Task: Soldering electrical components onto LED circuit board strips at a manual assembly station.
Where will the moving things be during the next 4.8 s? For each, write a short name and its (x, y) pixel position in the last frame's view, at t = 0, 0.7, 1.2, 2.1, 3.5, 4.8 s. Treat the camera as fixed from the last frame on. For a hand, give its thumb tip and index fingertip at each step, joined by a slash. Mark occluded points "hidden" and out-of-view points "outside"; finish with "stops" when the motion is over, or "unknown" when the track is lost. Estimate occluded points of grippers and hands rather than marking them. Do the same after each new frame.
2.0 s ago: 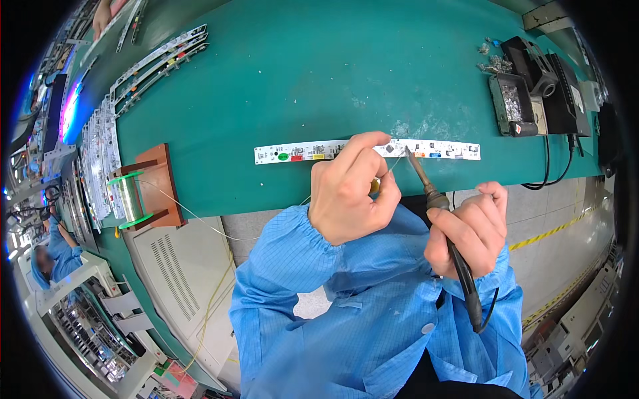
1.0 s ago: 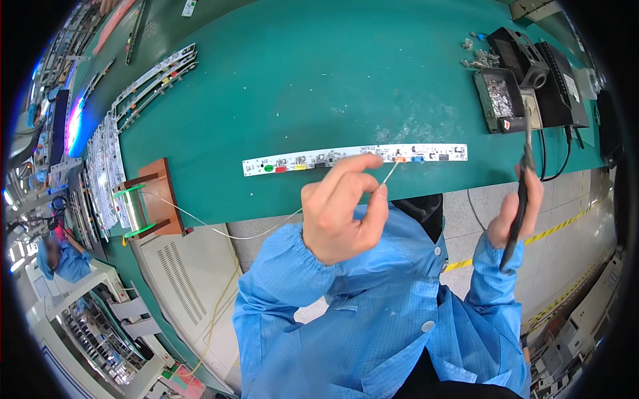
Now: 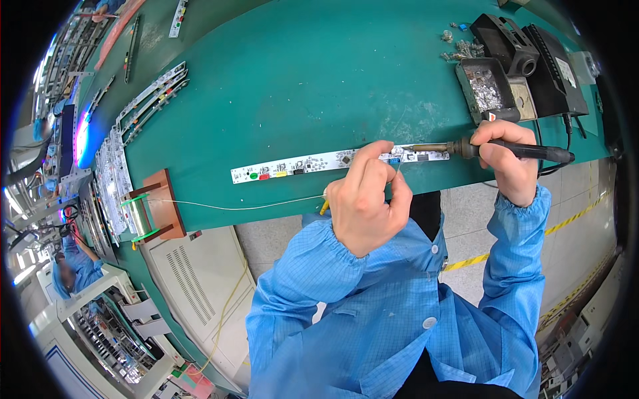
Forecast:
soldering iron: (489, 151) (485, 149) (501, 155) (477, 153) (475, 144) (491, 159)
solder wire: (275, 204) (273, 201) (274, 201) (184, 222) stops
white LED circuit board strip: (341, 159) (340, 158) (342, 159) (336, 157) (347, 150) (367, 156)
left hand: (394, 174)/(388, 180) (394, 172)/(389, 177) (395, 178)/(391, 182) (226, 172)/(224, 164) (233, 173)/(231, 164) (258, 164)/(258, 154)
right hand: (487, 152)/(475, 143) (487, 151)/(473, 140) (507, 154)/(496, 142) (464, 158)/(472, 136) (450, 160)/(471, 136) (474, 170)/(489, 153)

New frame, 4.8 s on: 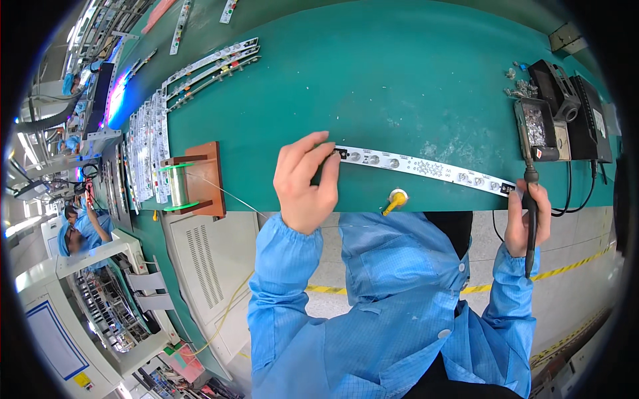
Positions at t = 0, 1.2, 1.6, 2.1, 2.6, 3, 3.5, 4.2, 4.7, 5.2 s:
soldering iron: (530, 190) (496, 180) (469, 162) (467, 160) (472, 159) (556, 199) (544, 182) (529, 184) (529, 184) (491, 180)
solder wire: (243, 202) (283, 236) (283, 244) (285, 247) (287, 251) (289, 231) stops
white LED circuit board strip: (427, 168) (423, 172) (423, 172) (423, 172) (423, 172) (431, 170) (388, 60) outside stops
white LED circuit board strip: (209, 59) (209, 59) (209, 59) (209, 59) (209, 59) (209, 59) (209, 59) (211, 59) (142, 53) (399, 133)
left hand: (325, 155)/(329, 145) (375, 186)/(375, 183) (384, 182)/(383, 175) (385, 180)/(384, 170) (388, 185)/(385, 178) (359, 176)/(362, 155) (282, 120)/(287, 103) (203, 70)/(205, 61) (167, 33)/(167, 26) (410, 146)/(420, 147)
right hand: (514, 197)/(530, 184) (503, 197)/(496, 176) (476, 176)/(463, 160) (475, 168)/(464, 156) (483, 169)/(466, 156) (552, 222)/(555, 197) (537, 192)/(546, 169) (523, 184)/(531, 160) (523, 179)/(531, 157) (475, 188)/(488, 176)

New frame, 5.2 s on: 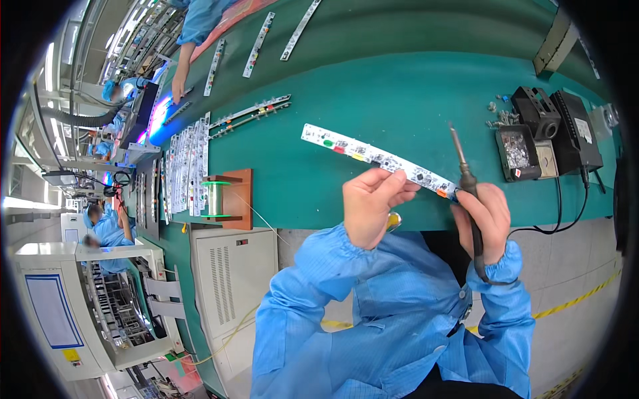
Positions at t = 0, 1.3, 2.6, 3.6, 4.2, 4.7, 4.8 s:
soldering iron: (470, 198) (461, 221) (459, 244) (497, 238) (525, 207) (515, 195) (516, 195)
solder wire: (272, 229) (288, 197) (331, 219) (335, 220) (367, 213) stops
white LED circuit board strip: (387, 162) (402, 186) (406, 191) (407, 191) (413, 191) stops
left hand: (399, 172)/(408, 173) (430, 268)/(437, 258) (415, 212)/(410, 213) (414, 210)/(409, 212) (450, 223)/(449, 220) (447, 208)/(445, 208) (447, 207)/(445, 208)
right hand: (459, 207)/(465, 193) (447, 261)/(463, 228) (456, 244)/(453, 237) (493, 243)/(493, 237) (532, 211)/(527, 197) (524, 196)/(514, 188) (524, 195)/(515, 188)

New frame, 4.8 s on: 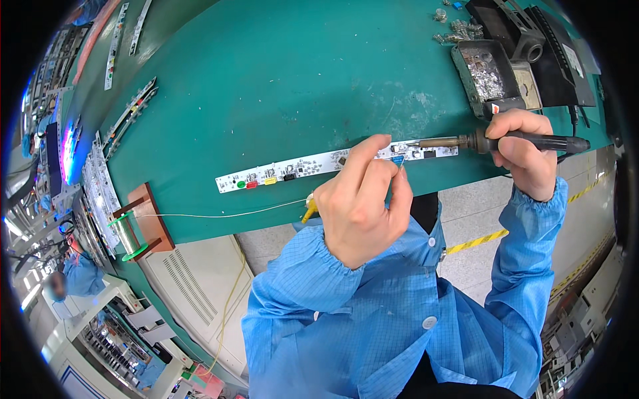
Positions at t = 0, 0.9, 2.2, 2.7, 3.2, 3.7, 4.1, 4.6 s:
soldering iron: (494, 144) (504, 139) (377, 167) (381, 151) (377, 147) (373, 147) (418, 142) (537, 189)
solder wire: (272, 208) (268, 219) (257, 216) stops
white LED circuit board strip: (337, 160) (332, 160) (312, 163) (330, 159) (331, 154) (329, 156) (340, 151) (436, 147)
left hand: (392, 170)/(391, 175) (392, 191)/(390, 192) (241, 184)/(231, 167) (260, 162)/(267, 162) (262, 153)/(266, 151) (278, 159)/(273, 161) (289, 135)/(285, 138) (495, 72)/(486, 68)
right hand: (507, 145)/(491, 131) (518, 141)/(503, 126) (373, 187)/(363, 158) (378, 161)/(366, 140) (376, 160)/(365, 139) (375, 161)/(364, 139) (389, 165)/(409, 133) (502, 197)/(542, 185)

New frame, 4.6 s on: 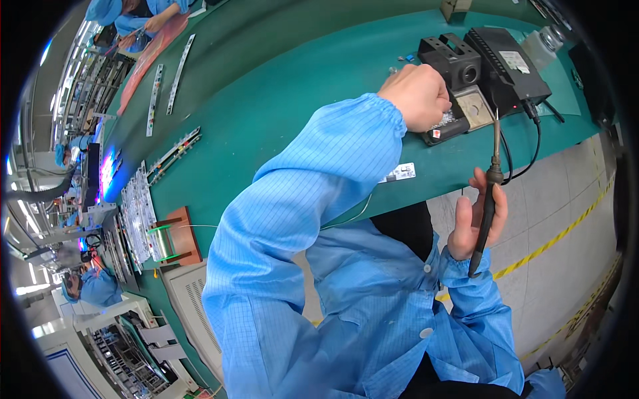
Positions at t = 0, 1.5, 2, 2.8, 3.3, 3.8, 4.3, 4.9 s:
soldering iron: (493, 188) (437, 152) (431, 149) (444, 146) (440, 162) (437, 156) (435, 165) (402, 167)
white LED circuit board strip: (397, 173) (312, 183) (311, 183) (287, 192) (204, 53) stops
white LED circuit board strip: (176, 159) (176, 159) (176, 159) (176, 159) (176, 159) (174, 160) (178, 169) (312, 173)
left hand: (442, 103)/(438, 103) (242, 219)/(231, 210) (236, 225)/(222, 210) (234, 223)/(231, 213) (188, 96)/(194, 91) (181, 162)/(180, 153) (157, 178)/(156, 177) (326, 223)/(323, 215)
right hand: (463, 203)/(496, 182) (419, 164)/(427, 146) (412, 166)/(423, 139) (431, 157)/(439, 133) (426, 166)/(433, 141) (424, 157)/(429, 134) (418, 163)/(426, 134) (406, 168)/(395, 158)

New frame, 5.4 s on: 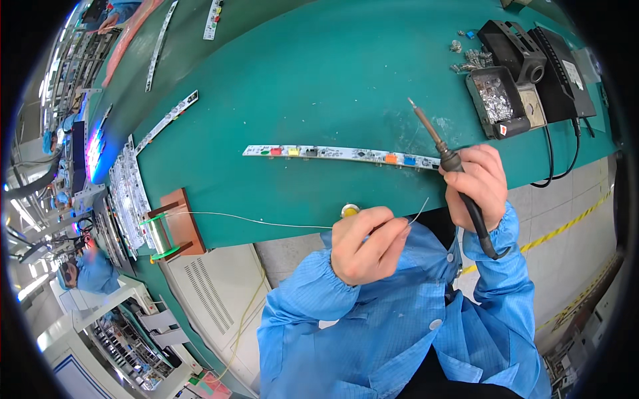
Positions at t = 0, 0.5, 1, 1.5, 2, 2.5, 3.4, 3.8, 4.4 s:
soldering iron: (456, 175) (482, 170) (462, 149) (471, 184) (500, 164) (497, 165) (499, 159) (536, 173) (483, 148)
solder wire: (295, 226) (298, 228) (297, 235) (303, 229) (297, 205) (296, 206) (297, 204) (266, 193) (306, 204)
white LED circuit board strip: (349, 154) (352, 170) (351, 160) (352, 159) (352, 161) (352, 162) (354, 158) (343, 158) (348, 154)
left hand: (402, 225)/(403, 221) (411, 227)/(413, 220) (407, 232)/(406, 226) (436, 230)/(438, 224) (408, 192)/(402, 198) (411, 190)/(403, 194) (416, 186)/(407, 191) (416, 193)/(416, 181) (266, 194)/(262, 177)
right hand: (454, 174)/(455, 174) (458, 198)/(481, 179) (451, 158)/(455, 135) (451, 216)/(475, 185) (519, 170)/(504, 150) (501, 172)/(493, 157) (509, 164)/(499, 151) (528, 189)/(534, 168) (475, 150)/(478, 124)

